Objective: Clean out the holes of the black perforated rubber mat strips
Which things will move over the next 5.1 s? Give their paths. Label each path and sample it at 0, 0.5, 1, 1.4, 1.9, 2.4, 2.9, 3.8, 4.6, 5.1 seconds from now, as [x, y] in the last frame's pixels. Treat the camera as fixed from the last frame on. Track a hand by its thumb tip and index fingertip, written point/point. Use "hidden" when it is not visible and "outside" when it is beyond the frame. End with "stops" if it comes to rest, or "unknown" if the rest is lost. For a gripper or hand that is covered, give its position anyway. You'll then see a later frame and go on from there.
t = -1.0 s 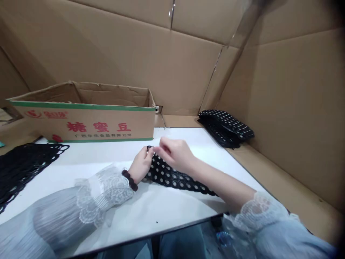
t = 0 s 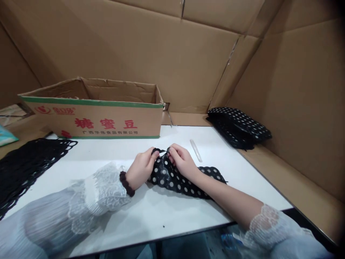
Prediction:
black perforated rubber mat strip: [182, 183] [190, 177] [190, 179] [182, 177] [191, 172] [190, 168] [186, 180] [183, 172] [182, 174] [188, 168]
left hand: [159, 152]/[157, 160] [159, 150]/[161, 162] [161, 157]/[159, 166] [156, 154]/[154, 163] [163, 158]/[162, 162] [162, 160]/[159, 160] [158, 159]/[155, 161] [164, 159]/[155, 165] [158, 161]/[149, 163] [161, 160]/[154, 163]
right hand: [174, 146]/[174, 154] [159, 162]/[162, 167] [158, 162]/[162, 165] [185, 135]/[182, 141] [160, 163]/[161, 164] [158, 171]/[160, 165] [163, 157]/[161, 161] [180, 138]/[177, 140] [166, 155]/[163, 153] [159, 165]/[161, 163]

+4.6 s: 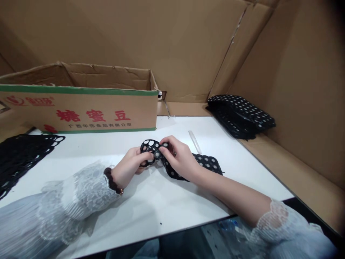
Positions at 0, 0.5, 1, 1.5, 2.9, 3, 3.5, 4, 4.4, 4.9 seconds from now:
black perforated rubber mat strip: [181, 169] [188, 162] [188, 161] [181, 171] [177, 163] [177, 164] [140, 184] [149, 169] [147, 176] [148, 179]
left hand: [154, 156]/[145, 158] [157, 154]/[151, 159] [157, 157]/[155, 159] [158, 155]/[159, 154] [140, 148]/[147, 147] [137, 147]/[146, 146] [134, 105]/[145, 92] [169, 132]/[172, 121] [172, 162]/[173, 156] [169, 162]/[177, 157]
right hand: [162, 149]/[160, 147] [155, 160]/[157, 158] [156, 160]/[159, 158] [166, 152]/[166, 151] [164, 139]/[164, 122] [165, 150]/[165, 133] [161, 160]/[159, 164] [174, 136]/[173, 139] [177, 137]/[172, 139] [176, 139]/[173, 142]

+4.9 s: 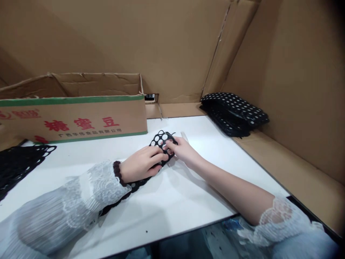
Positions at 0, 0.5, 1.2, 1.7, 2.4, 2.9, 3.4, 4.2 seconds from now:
black perforated rubber mat strip: [137, 184] [135, 184] [132, 180] [135, 185] [125, 183] [128, 187] [124, 183] [125, 188]
left hand: [160, 165]/[167, 160] [164, 173]/[163, 166] [150, 149]/[145, 153] [154, 166]/[158, 164] [143, 147]/[142, 149] [150, 163]/[154, 158] [140, 149]/[135, 148] [146, 160]/[151, 153]
right hand: [166, 142]/[163, 145] [158, 148]/[161, 154] [158, 154]/[159, 154] [156, 155]/[160, 157] [157, 154]/[160, 155] [157, 157]/[157, 155] [159, 157]/[157, 156] [156, 156]/[154, 158]

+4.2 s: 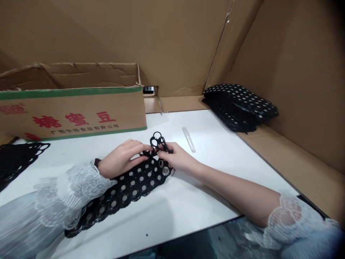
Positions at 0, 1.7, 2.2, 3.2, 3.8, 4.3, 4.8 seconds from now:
black perforated rubber mat strip: [125, 189] [129, 182] [134, 184] [134, 184] [136, 178] [140, 181] [143, 176]
left hand: [146, 157]/[152, 151] [86, 79]/[72, 62] [155, 159]/[158, 150] [152, 155]/[151, 154] [144, 137]/[142, 136] [154, 156]/[160, 152] [144, 147]/[147, 143]
right hand: [157, 153]/[155, 156] [161, 142]/[162, 149] [161, 148]/[157, 149] [160, 148]/[159, 153] [165, 142]/[165, 146] [161, 143]/[162, 147] [163, 141]/[162, 145]

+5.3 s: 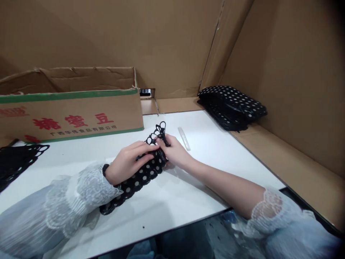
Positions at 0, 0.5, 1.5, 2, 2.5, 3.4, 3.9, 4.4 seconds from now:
black perforated rubber mat strip: [139, 178] [138, 180] [143, 175] [145, 175] [144, 172] [138, 167] [136, 171] [139, 169]
left hand: [150, 156]/[158, 147] [150, 160]/[158, 157] [149, 156]/[155, 153] [155, 160]/[160, 152] [158, 164]/[164, 156] [131, 143]/[128, 138] [89, 90]/[74, 68] [145, 149]/[152, 144]
right hand: [157, 138]/[155, 141] [156, 142]/[155, 147] [161, 141]/[160, 143] [159, 141]/[160, 144] [157, 143]/[157, 150] [163, 139]/[162, 142] [161, 139]/[160, 138] [159, 138]/[159, 142]

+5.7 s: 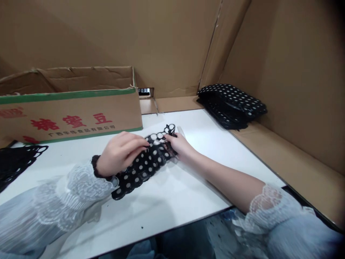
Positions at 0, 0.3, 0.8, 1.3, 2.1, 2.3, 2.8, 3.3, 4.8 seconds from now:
black perforated rubber mat strip: [144, 164] [150, 163] [150, 165] [149, 162] [157, 158] [147, 160] [149, 162] [148, 162] [151, 161]
left hand: [139, 145]/[147, 143] [151, 150]/[156, 147] [151, 159]/[159, 156] [148, 149]/[149, 146] [151, 165]/[162, 159] [136, 143]/[140, 138] [81, 81]/[72, 66] [150, 146]/[158, 137] [147, 144]/[152, 142]
right hand: [166, 134]/[166, 137] [167, 130]/[167, 134] [159, 137]/[160, 141] [166, 132]/[166, 136] [161, 137]/[161, 141] [164, 132]/[165, 136] [158, 143]/[162, 142] [158, 137]/[158, 136] [159, 136]/[162, 137]

